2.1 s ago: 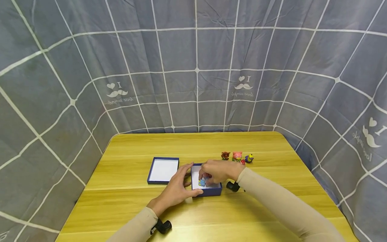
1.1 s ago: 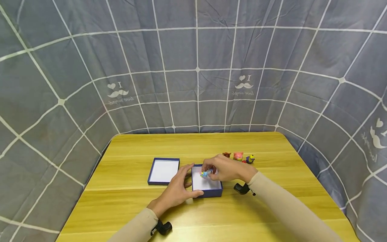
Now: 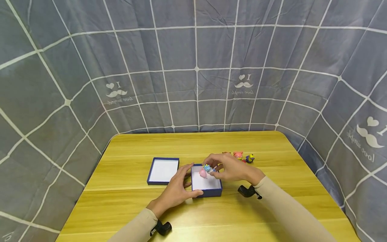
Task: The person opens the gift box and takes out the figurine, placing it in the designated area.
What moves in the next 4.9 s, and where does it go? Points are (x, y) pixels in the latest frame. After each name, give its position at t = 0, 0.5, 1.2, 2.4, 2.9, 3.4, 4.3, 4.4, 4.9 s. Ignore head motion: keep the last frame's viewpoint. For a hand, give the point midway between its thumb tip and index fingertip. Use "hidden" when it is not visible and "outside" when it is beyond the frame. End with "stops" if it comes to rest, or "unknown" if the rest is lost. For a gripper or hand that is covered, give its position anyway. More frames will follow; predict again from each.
light blue figurine: (209, 169) (211, 162) (215, 158) (224, 160) (228, 160) (234, 159) (248, 161) (249, 162) (254, 165)
right hand: (205, 171) (209, 164) (212, 159) (218, 164) (223, 157) (232, 156) (246, 159) (248, 160) (253, 163)

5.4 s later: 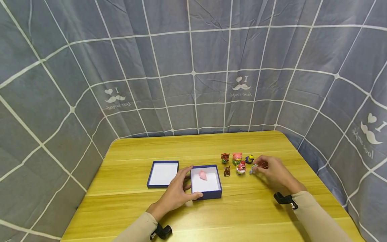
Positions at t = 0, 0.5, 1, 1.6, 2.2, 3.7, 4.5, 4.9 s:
right hand: (251, 168) (251, 170) (252, 170) (252, 169) (252, 170) (252, 169) (256, 164) (251, 158)

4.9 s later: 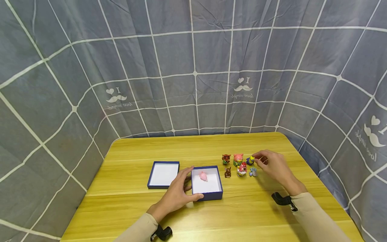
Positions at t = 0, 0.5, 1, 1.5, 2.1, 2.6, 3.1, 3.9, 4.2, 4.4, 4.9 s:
small pale pink figurine: (203, 177) (203, 177) (203, 177) (203, 177) (202, 177) (200, 181) (198, 183) (200, 180) (200, 176) (199, 174) (201, 169)
right hand: (252, 160) (238, 161) (220, 168) (204, 175) (198, 178) (199, 182) (196, 185) (197, 179) (196, 177) (196, 176) (197, 171)

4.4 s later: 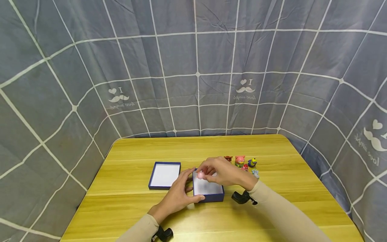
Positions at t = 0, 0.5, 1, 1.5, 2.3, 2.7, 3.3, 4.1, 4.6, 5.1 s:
small pale pink figurine: (201, 175) (203, 170) (207, 171) (210, 170) (218, 171) (222, 172) (228, 174) (232, 176) (234, 183) (236, 182)
right hand: (197, 177) (199, 172) (202, 174) (205, 172) (213, 174) (218, 177) (224, 178) (229, 179) (229, 185) (233, 183)

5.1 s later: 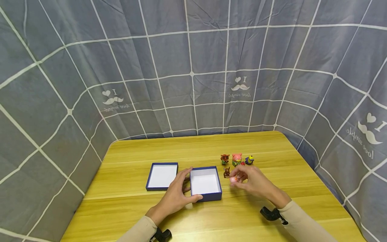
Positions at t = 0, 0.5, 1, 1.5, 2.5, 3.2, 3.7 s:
small pale pink figurine: (233, 180) (233, 182) (229, 183) (229, 183) (228, 185) stops

